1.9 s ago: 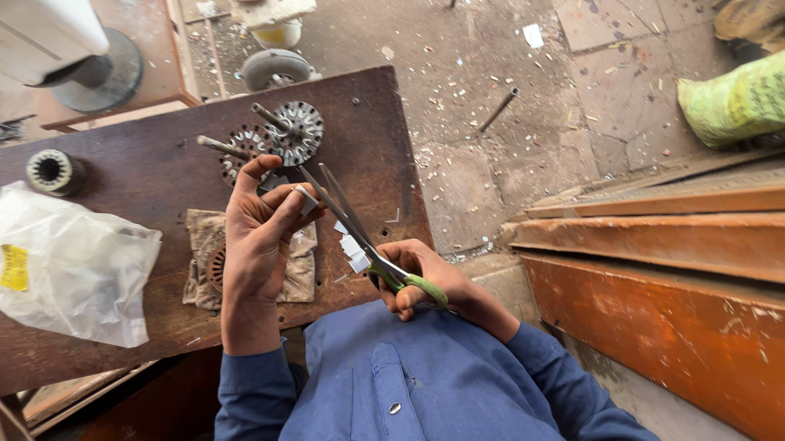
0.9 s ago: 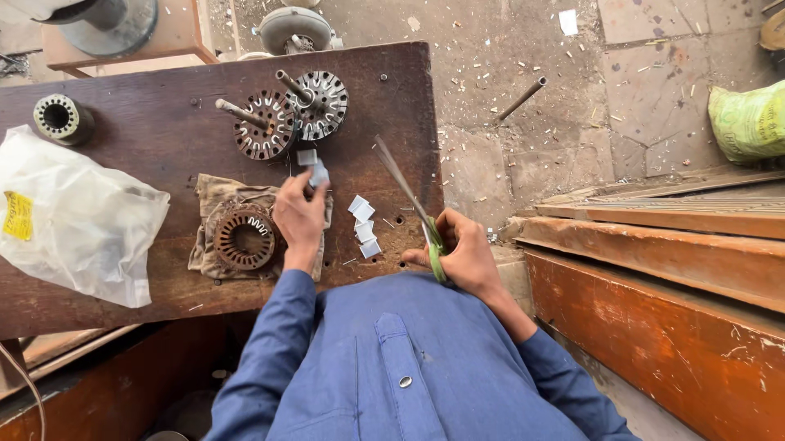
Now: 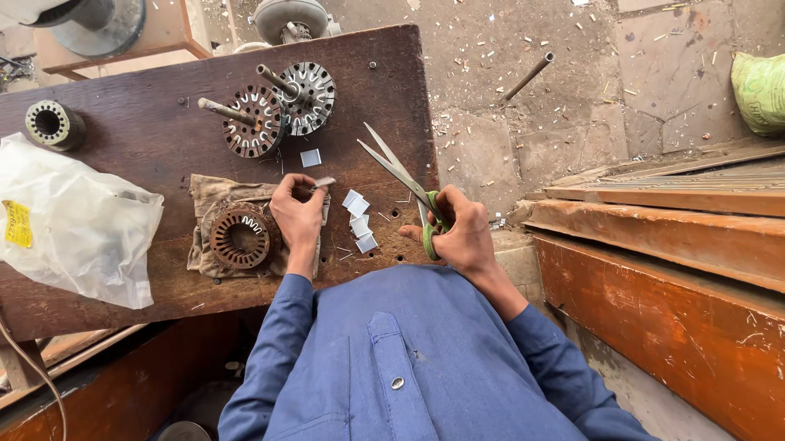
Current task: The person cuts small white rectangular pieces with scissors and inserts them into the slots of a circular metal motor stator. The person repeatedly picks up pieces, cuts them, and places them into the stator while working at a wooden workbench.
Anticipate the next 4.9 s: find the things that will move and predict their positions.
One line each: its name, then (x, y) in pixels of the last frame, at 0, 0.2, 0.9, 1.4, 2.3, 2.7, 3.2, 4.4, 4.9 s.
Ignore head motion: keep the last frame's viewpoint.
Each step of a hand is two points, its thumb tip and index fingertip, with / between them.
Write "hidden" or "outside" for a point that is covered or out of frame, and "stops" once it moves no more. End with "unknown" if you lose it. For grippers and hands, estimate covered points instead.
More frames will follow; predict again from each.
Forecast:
green-handled scissors: (416, 190) (414, 188) (402, 192) (406, 138) (394, 136) (367, 225) (362, 222) (355, 228) (353, 229)
small white insulation pieces: (324, 183) (325, 179) (298, 144) (324, 160) (348, 173) (309, 163) (302, 164) (281, 164) (275, 167)
left hand: (323, 186)/(313, 185) (321, 181)/(311, 178) (290, 155)/(280, 138) (313, 166)/(303, 141) (345, 169)/(349, 147) (313, 158)/(311, 141) (292, 160)/(295, 138) (292, 175)/(287, 149) (292, 173)/(284, 151)
right hand: (401, 234)/(436, 217) (399, 232)/(433, 216) (390, 229)/(406, 215) (369, 201)/(385, 165) (365, 183)/(386, 166) (403, 284)/(373, 259) (401, 273)/(376, 261) (401, 281)/(375, 268) (399, 284)/(369, 261)

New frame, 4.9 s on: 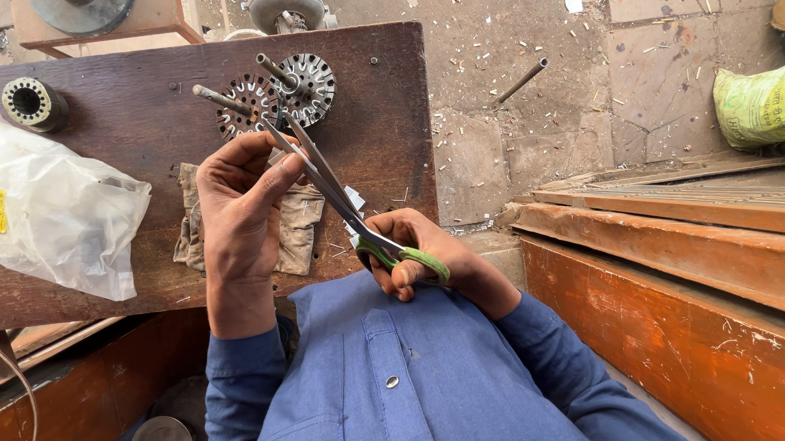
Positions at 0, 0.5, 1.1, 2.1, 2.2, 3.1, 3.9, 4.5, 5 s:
green-handled scissors: (356, 223) (354, 223) (354, 227) (391, 203) (382, 210) (376, 213) (379, 221) (370, 217) (367, 217)
small white insulation pieces: (282, 154) (279, 152) (275, 156) (321, 164) (313, 161) (318, 150) (325, 152) (311, 156) (300, 156)
left hand: (296, 162)/(287, 139) (292, 160)/(284, 138) (293, 161)/(284, 138) (322, 174)/(327, 156) (316, 167)/(319, 147) (328, 161)/(316, 133) (328, 160)/(323, 134) (322, 163)/(314, 146) (319, 161)/(308, 144)
right hand: (404, 280)/(369, 256) (393, 283)/(374, 259) (386, 293)/(380, 265) (395, 253)/(400, 238) (396, 263)/(396, 242) (425, 279)/(390, 250) (432, 280)/(393, 258) (423, 285)/(382, 252) (415, 284)/(383, 254)

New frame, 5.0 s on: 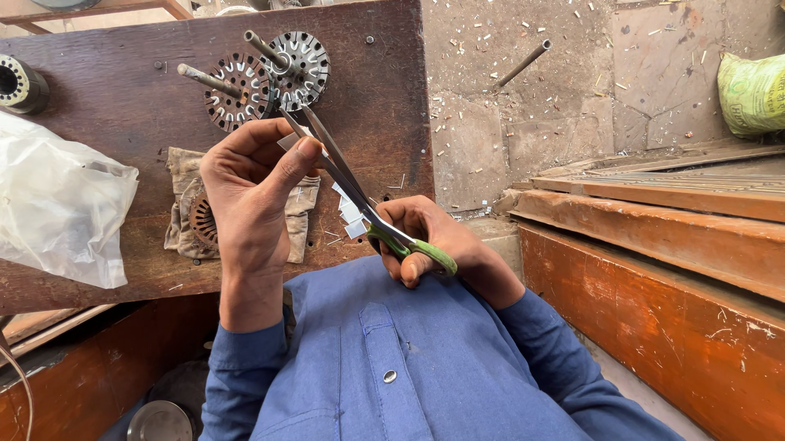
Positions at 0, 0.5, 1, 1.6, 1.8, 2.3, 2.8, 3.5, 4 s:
small white insulation pieces: (292, 141) (287, 139) (289, 138) (286, 141) (284, 143) (281, 144) (279, 145) (278, 144) (275, 140)
left hand: (311, 147)/(300, 128) (309, 146)/(295, 125) (308, 147)/(297, 126) (303, 149)/(294, 130) (300, 149)/(291, 130) (302, 151)/(287, 130) (301, 151)/(285, 131) (300, 150)/(284, 132) (293, 148)/(280, 127)
right hand: (413, 277)/(380, 244) (403, 275)/(388, 245) (404, 273)/(388, 246) (407, 275)/(388, 247) (404, 274)/(390, 248) (407, 276)/(389, 248) (404, 277)/(390, 249) (400, 278)/(390, 251) (393, 278)/(389, 248)

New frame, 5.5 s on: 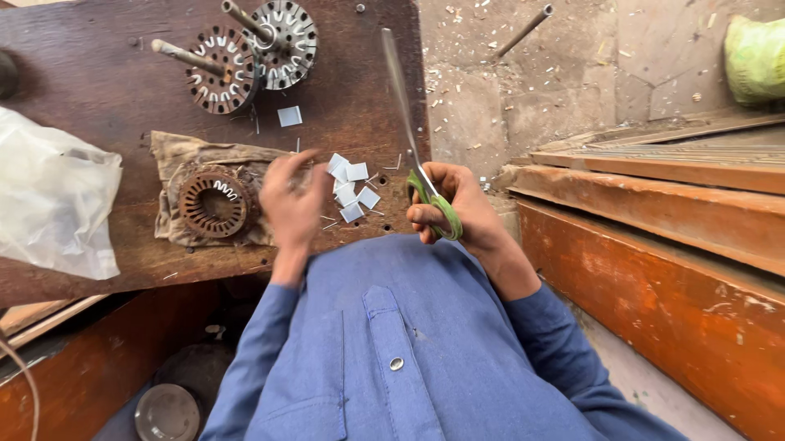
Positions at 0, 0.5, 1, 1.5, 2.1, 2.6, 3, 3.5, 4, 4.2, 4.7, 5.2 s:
green-handled scissors: (416, 165) (444, 159) (445, 157) (436, 169) (405, 176) (371, 182) (370, 181) (369, 182) stops
small white insulation piece: (290, 116) (290, 116) (290, 116) (323, 114) (348, 98) hidden hidden hidden hidden hidden (478, 43) (440, 79)
left hand: (322, 171)/(314, 160) (319, 339)/(319, 338) (316, 324)/(309, 299) (309, 126)/(297, 110) (308, 121)/(299, 120) (322, 94)/(331, 77) (320, 93)/(323, 66) (327, 98)/(317, 59) (324, 97)/(303, 52) (326, 96)/(303, 52) (325, 96)/(302, 49) (319, 96)/(302, 59)
right hand: (408, 214)/(415, 201) (428, 198)/(434, 184) (426, 204)/(436, 190) (414, 199)/(438, 194) (397, 209)/(420, 199) (416, 237)/(390, 225) (418, 234)/(389, 226) (413, 235)/(384, 220) (399, 236)/(385, 218) (396, 236)/(384, 218) (390, 240)/(393, 221) (386, 243)/(393, 225)

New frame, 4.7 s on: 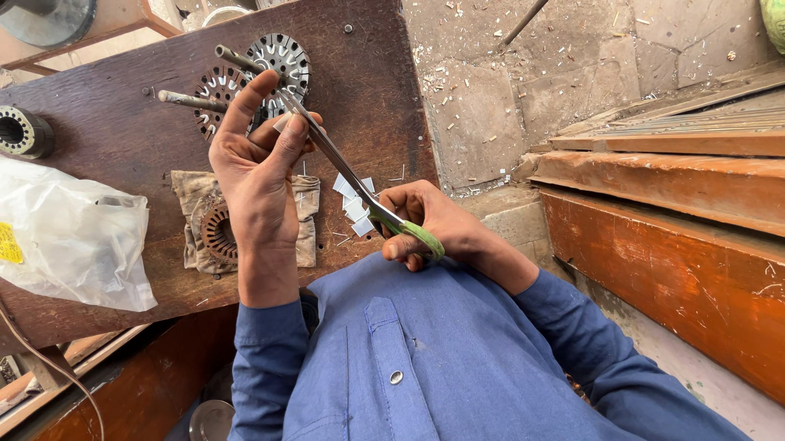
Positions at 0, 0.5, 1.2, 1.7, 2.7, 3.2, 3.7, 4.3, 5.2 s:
green-handled scissors: (365, 196) (366, 197) (404, 134) (372, 125) (392, 137) stops
rusty slotted stator ring: (220, 230) (220, 230) (220, 230) (220, 230) (220, 230) (220, 230) (220, 240) (228, 235) (247, 218)
small white insulation piece: (282, 123) (298, 140) (256, 160) (207, 291) (234, 285) (197, 293) (177, 277) (198, 262) (222, 204)
left hand: (299, 120)/(273, 77) (295, 121)/(276, 85) (271, 138)/(264, 116) (268, 219)/(259, 214) (276, 260)/(279, 247) (252, 272)/(240, 256) (250, 265)/(185, 221) (253, 268)/(197, 212) (259, 248)/(237, 183)
right hand: (383, 253)/(388, 231) (381, 255)/(389, 235) (398, 185)/(429, 157) (351, 188)/(369, 159) (316, 253)/(284, 258) (281, 259)/(264, 261) (253, 236)/(247, 233) (266, 226)/(260, 224) (274, 193)/(267, 188)

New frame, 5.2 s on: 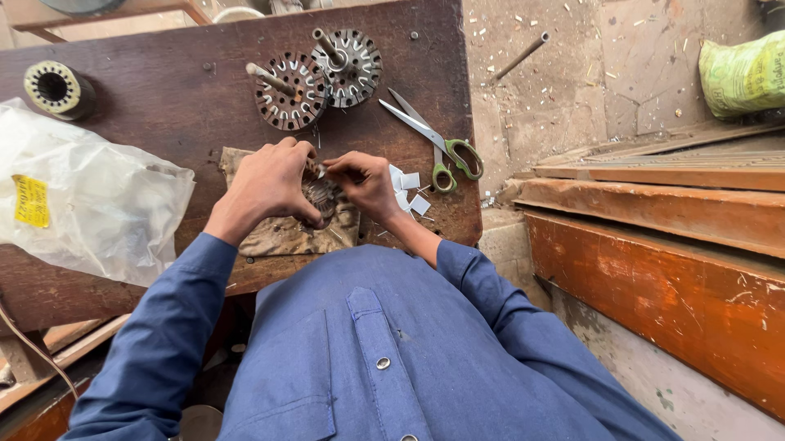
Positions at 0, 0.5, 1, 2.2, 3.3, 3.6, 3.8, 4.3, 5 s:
rusty slotted stator ring: (312, 194) (315, 195) (310, 195) (299, 197) (294, 204) (294, 204) (295, 205) (296, 206) (305, 204)
small white insulation piece: (320, 169) (326, 176) (327, 177) (315, 194) (315, 194) (314, 194) (315, 195) hidden hidden
left hand: (321, 224)/(305, 159) (320, 168)/(279, 113) (292, 171)/(287, 151) (267, 169)/(279, 156) (260, 178)/(274, 163) (256, 180)/(271, 165) (259, 180)/(274, 166) (270, 179)/(281, 165) (272, 170)/(283, 160)
right hand: (332, 175)/(329, 169) (337, 178)/(335, 173) (335, 177)/(336, 174) (327, 202)/(323, 196) (325, 201)/(317, 196) (323, 201)/(317, 184) (326, 196)/(316, 186) (322, 202)/(314, 194) (324, 192)/(328, 178)

